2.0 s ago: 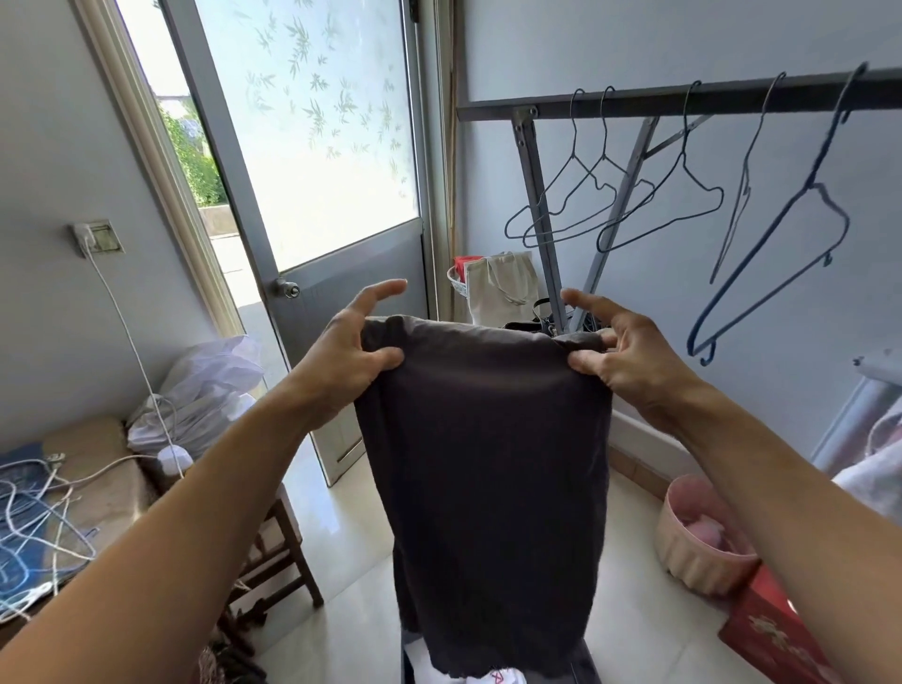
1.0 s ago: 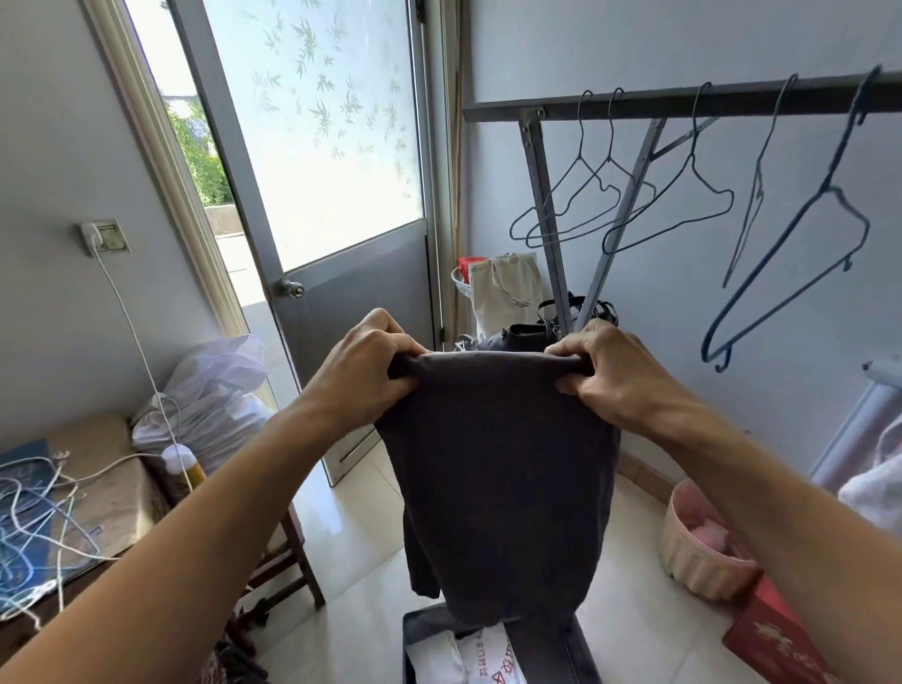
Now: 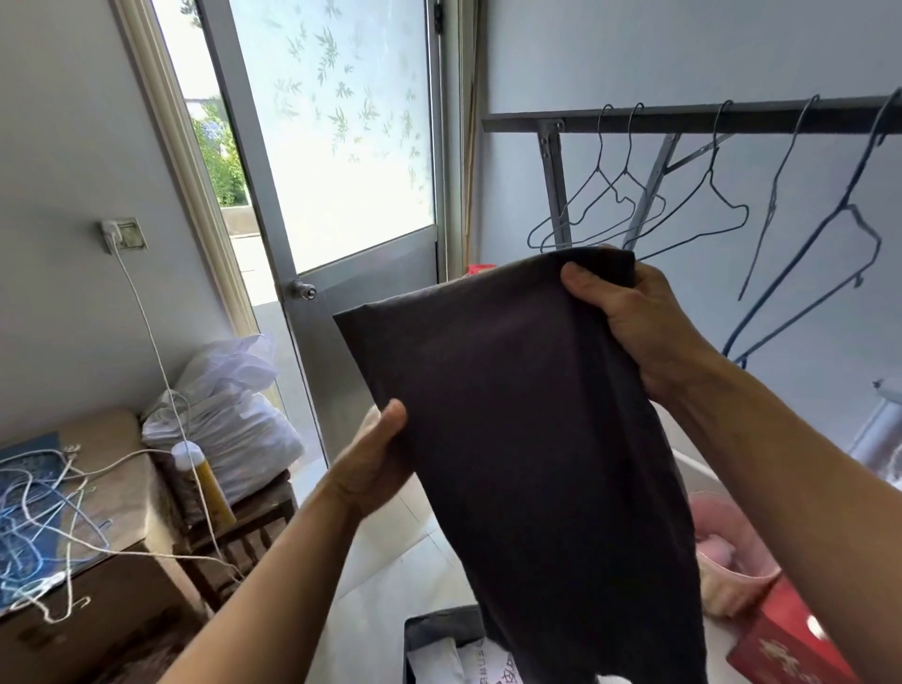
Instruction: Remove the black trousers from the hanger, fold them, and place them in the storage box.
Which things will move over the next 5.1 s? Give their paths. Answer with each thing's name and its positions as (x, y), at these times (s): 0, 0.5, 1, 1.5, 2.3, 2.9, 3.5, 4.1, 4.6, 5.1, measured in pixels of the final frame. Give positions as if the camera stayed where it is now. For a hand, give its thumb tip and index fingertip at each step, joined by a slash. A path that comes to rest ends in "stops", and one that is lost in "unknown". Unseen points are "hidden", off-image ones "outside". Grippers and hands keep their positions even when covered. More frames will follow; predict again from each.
black trousers: (543, 458) (514, 460) (478, 482) (479, 492) (504, 477) (494, 473) (463, 477) (465, 471) (493, 506) (480, 444)
left hand: (420, 406)/(450, 388) (446, 402)/(457, 391) (420, 351)/(431, 357) (423, 356)/(434, 356) (440, 427)/(432, 353) (436, 392)/(433, 378) (400, 367)/(399, 354) (382, 355)/(388, 349) (444, 353)/(438, 326) (424, 385)/(427, 381)
right hand: (560, 261)/(554, 266) (596, 260)/(581, 275) (547, 372)/(523, 371) (564, 385)/(560, 379) (589, 370)/(569, 344) (591, 370)/(585, 324) (576, 352)/(587, 389) (607, 319)/(624, 312) (499, 428)/(503, 430) (483, 384)/(475, 400)

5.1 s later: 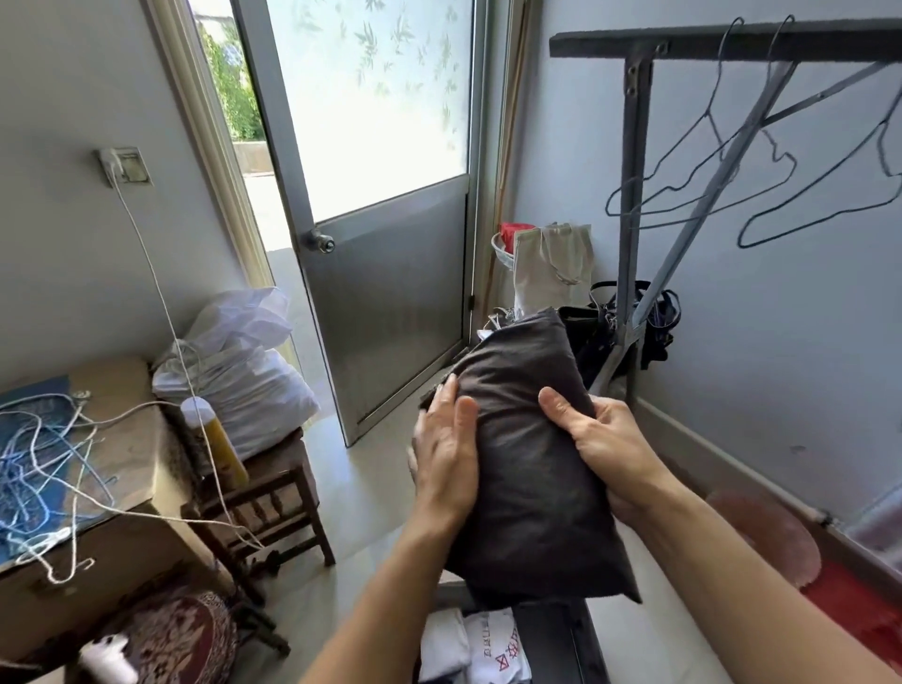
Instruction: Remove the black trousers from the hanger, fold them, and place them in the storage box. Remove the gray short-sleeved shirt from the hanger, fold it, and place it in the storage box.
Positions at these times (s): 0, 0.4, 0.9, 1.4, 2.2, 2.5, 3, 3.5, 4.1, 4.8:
black trousers: (528, 465) (476, 451) (470, 481) (496, 621) (544, 655) (548, 650) (544, 610) stops
left hand: (464, 389)/(463, 375) (421, 384)/(438, 417) (433, 438)/(442, 458) (460, 591)/(465, 602) (512, 649)/(520, 630) (527, 659)/(527, 642) (541, 624)/(543, 619) (570, 562)/(578, 558) (703, 491)/(736, 490) outside
right hand: (539, 393)/(527, 412) (505, 392)/(486, 406) (491, 445)/(486, 447) (513, 591)/(512, 589) (563, 651)/(577, 631) (572, 670)/(577, 644) (559, 624)/(560, 604) (585, 577)/(587, 557) (711, 493)/(698, 467) outside

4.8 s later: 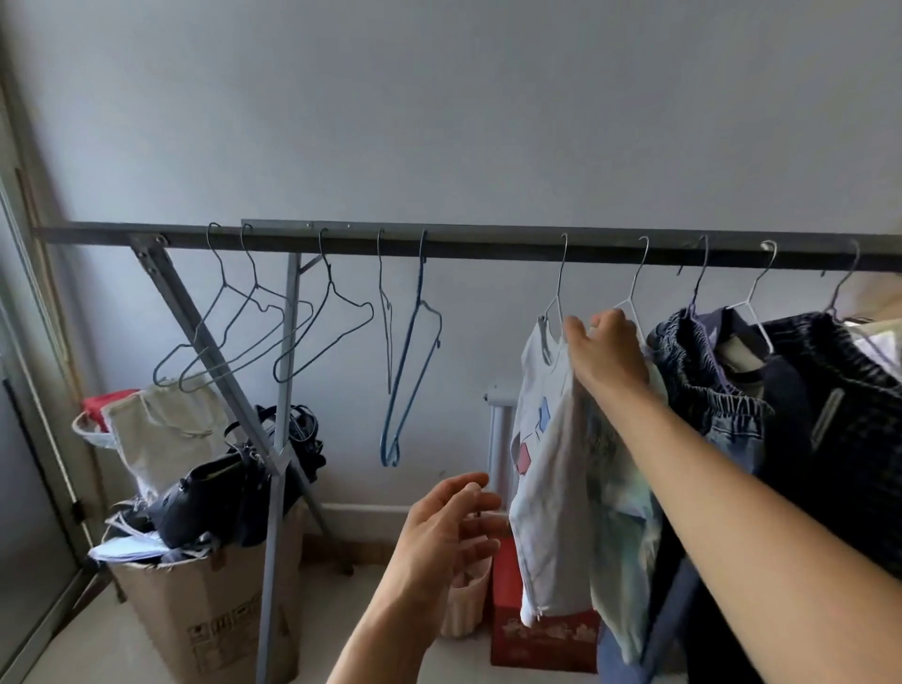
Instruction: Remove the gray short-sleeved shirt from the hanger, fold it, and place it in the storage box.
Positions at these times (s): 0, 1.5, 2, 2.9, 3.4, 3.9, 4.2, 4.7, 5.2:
gray shirt with patches: (550, 472) (611, 573) (551, 548) (437, 585) (391, 588) (395, 549) (396, 556) (371, 590) (371, 590)
white wire hanger: (558, 303) (565, 359) (515, 402) (448, 391) (568, 379) (506, 288) (492, 308) (490, 321) (490, 321)
left hand: (475, 488)/(493, 485) (450, 416)/(459, 412) (440, 365)/(447, 376) (386, 378)/(395, 387) (406, 416)/(401, 424) (388, 393)/(416, 397) (390, 383)/(408, 378) (393, 409)/(400, 390) (334, 412)/(314, 413)
right hand: (574, 317)/(593, 325) (665, 416)/(651, 402) (615, 439)/(619, 450) (600, 403)/(574, 393) (683, 333)/(688, 352) (563, 298)/(568, 280) (515, 345)/(521, 338) (408, 404)/(403, 421) (480, 470)/(480, 469)

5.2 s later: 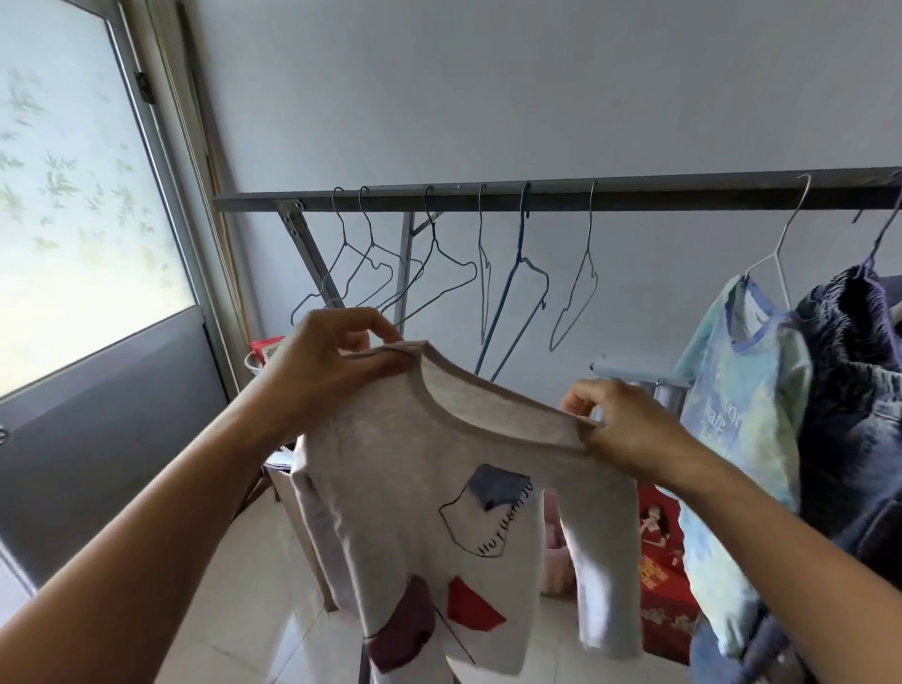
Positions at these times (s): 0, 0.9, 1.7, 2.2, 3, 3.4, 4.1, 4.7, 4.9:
gray shirt with patches: (451, 515) (481, 558) (513, 580) (523, 563) (496, 497) (469, 487) (508, 495) (515, 512) (523, 520)
left hand: (422, 351)/(407, 351) (374, 360)/(372, 393) (487, 389)/(500, 412) (448, 376)/(431, 352) (523, 361)/(505, 368) (510, 335)/(492, 340) (514, 289)/(525, 278) (416, 305)/(463, 335) (499, 425)/(501, 410)
right hand: (565, 427)/(565, 425) (587, 389)/(592, 409) (497, 389)/(498, 410) (517, 404)/(516, 428) (539, 360)/(534, 367) (565, 385)/(550, 400) (569, 337)/(526, 368) (523, 383)/(513, 402) (528, 373)/(514, 395)

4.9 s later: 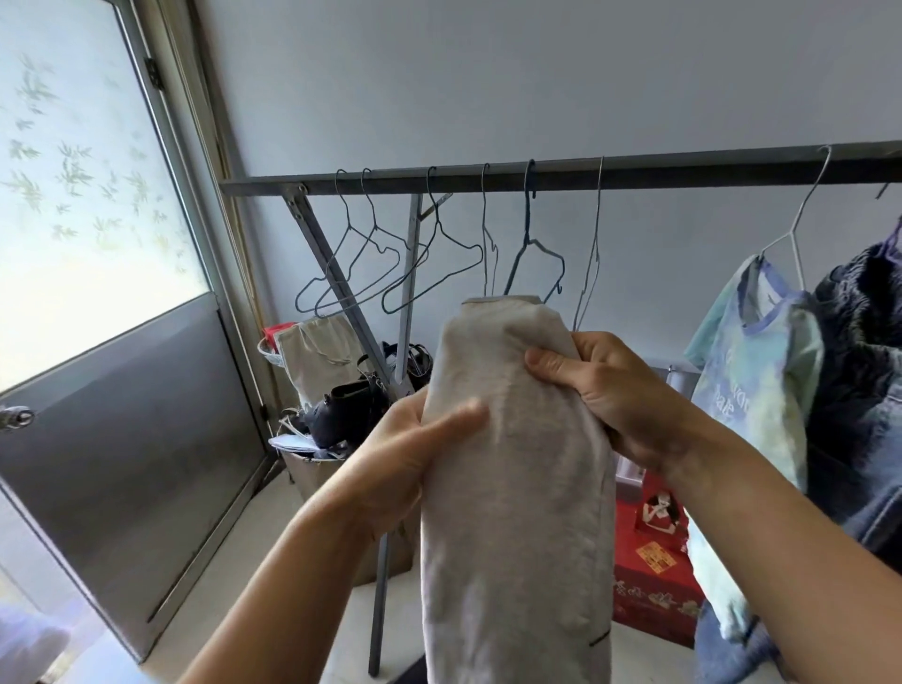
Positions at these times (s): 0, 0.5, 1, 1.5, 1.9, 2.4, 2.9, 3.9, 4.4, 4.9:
gray shirt with patches: (516, 501) (488, 498) (493, 503) (511, 514) (507, 467) (508, 499) (519, 424) (489, 501) (380, 561) (258, 559)
left hand: (491, 406)/(497, 392) (474, 389)/(453, 325) (480, 421)/(471, 405) (446, 369)/(475, 400) (486, 403)/(481, 423) (436, 365)/(448, 409) (470, 414)/(509, 455) (466, 490)/(465, 477) (340, 539)/(348, 549) (212, 539)/(237, 559)
right hand: (523, 355)/(511, 377) (515, 422)/(510, 347) (529, 416)/(533, 405) (539, 338)/(532, 350) (542, 398)/(507, 403) (560, 365)/(534, 402) (546, 378)/(525, 403) (516, 474)/(497, 488) (416, 506)/(405, 518) (315, 505)/(312, 532)

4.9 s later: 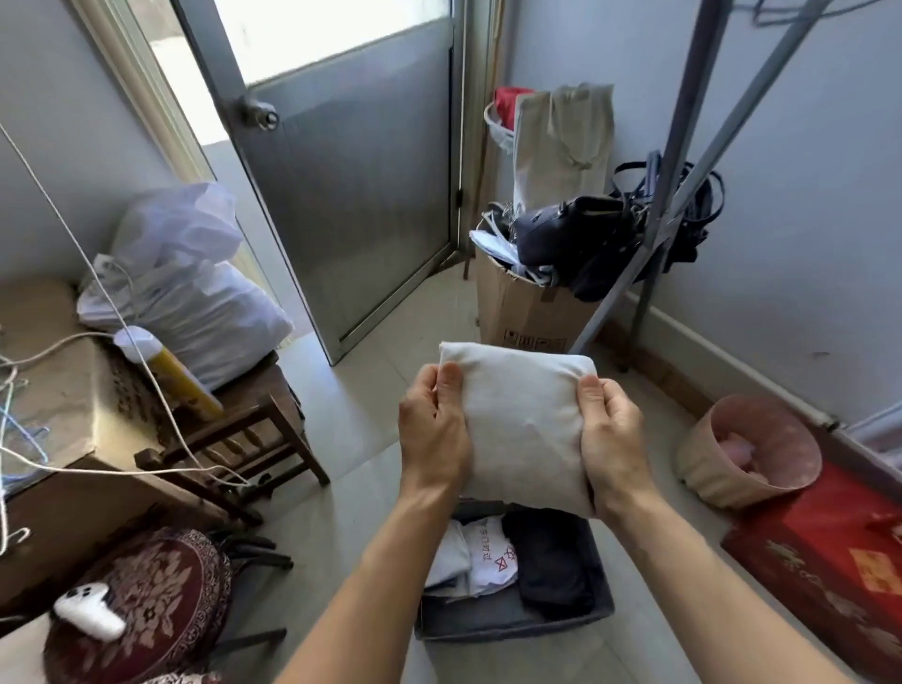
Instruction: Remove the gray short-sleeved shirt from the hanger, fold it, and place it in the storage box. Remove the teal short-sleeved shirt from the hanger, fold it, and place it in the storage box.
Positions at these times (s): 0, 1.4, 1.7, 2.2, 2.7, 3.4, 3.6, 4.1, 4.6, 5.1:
gray shirt with patches: (519, 426) (497, 525) (487, 523) (487, 523) hidden hidden hidden hidden hidden hidden
left hand: (451, 355)/(471, 389) (487, 556)/(489, 546) (478, 565)/(477, 554) (489, 536)/(490, 529) (549, 475)/(555, 467) outside outside unknown
right hand: (580, 368)/(562, 399) (512, 549)/(514, 549) (500, 571)/(498, 561) (507, 534)/(505, 528) (580, 483)/(573, 471) outside outside unknown

